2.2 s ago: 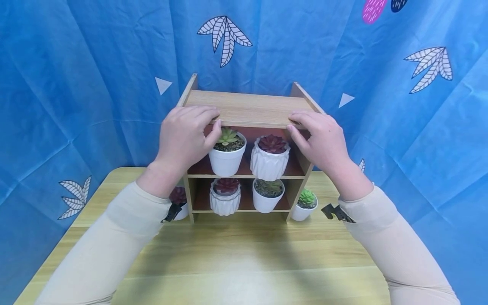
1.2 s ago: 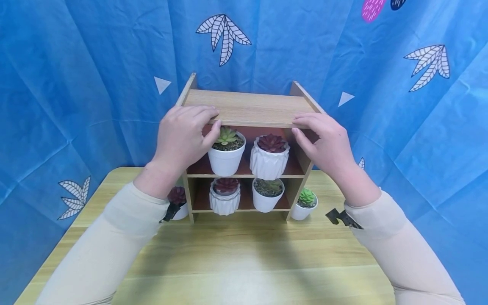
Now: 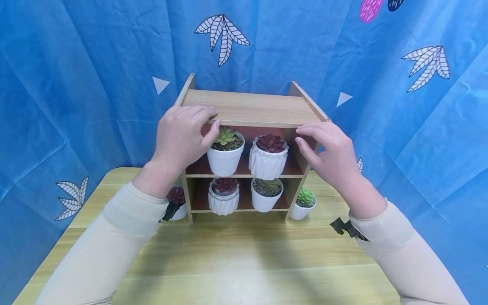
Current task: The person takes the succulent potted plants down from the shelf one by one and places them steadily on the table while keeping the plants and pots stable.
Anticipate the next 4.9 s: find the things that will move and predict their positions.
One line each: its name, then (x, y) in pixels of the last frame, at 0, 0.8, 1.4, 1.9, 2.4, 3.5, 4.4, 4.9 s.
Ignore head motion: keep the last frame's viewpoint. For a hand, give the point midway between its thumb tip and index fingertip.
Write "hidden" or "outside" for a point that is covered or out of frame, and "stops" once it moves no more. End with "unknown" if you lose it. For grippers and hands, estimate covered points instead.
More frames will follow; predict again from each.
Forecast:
right hand: (295, 135) (292, 142) (287, 147) (286, 150) (284, 152) (281, 153) (276, 149) (273, 147)

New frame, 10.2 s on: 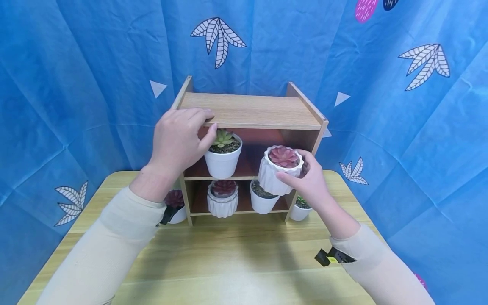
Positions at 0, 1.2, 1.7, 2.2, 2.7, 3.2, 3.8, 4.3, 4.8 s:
red succulent in ribbed white pot: (281, 169) (300, 174) (306, 174) (311, 174) (317, 176) (320, 176) (325, 177) (331, 179) (334, 179)
right hand: (281, 163) (303, 167) (309, 167) (314, 167) (320, 168) (323, 168) (328, 169) (334, 172) (338, 173)

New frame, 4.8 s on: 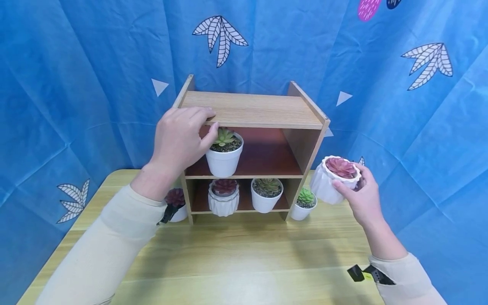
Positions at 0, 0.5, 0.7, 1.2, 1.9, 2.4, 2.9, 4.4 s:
red succulent in ribbed white pot: (335, 179) (337, 180) (339, 180) (342, 181) (344, 183) (342, 185) (340, 189) (334, 197)
right hand: (339, 173) (342, 174) (342, 175) (346, 176) (348, 178) (346, 182) (343, 185) (336, 194)

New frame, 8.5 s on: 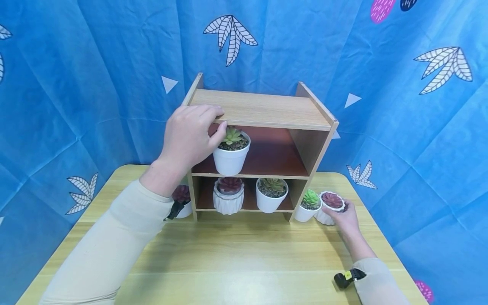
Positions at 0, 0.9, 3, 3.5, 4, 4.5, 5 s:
right hand: (331, 205) (330, 205) (337, 202) (337, 201) (335, 198) (333, 195) (332, 190)

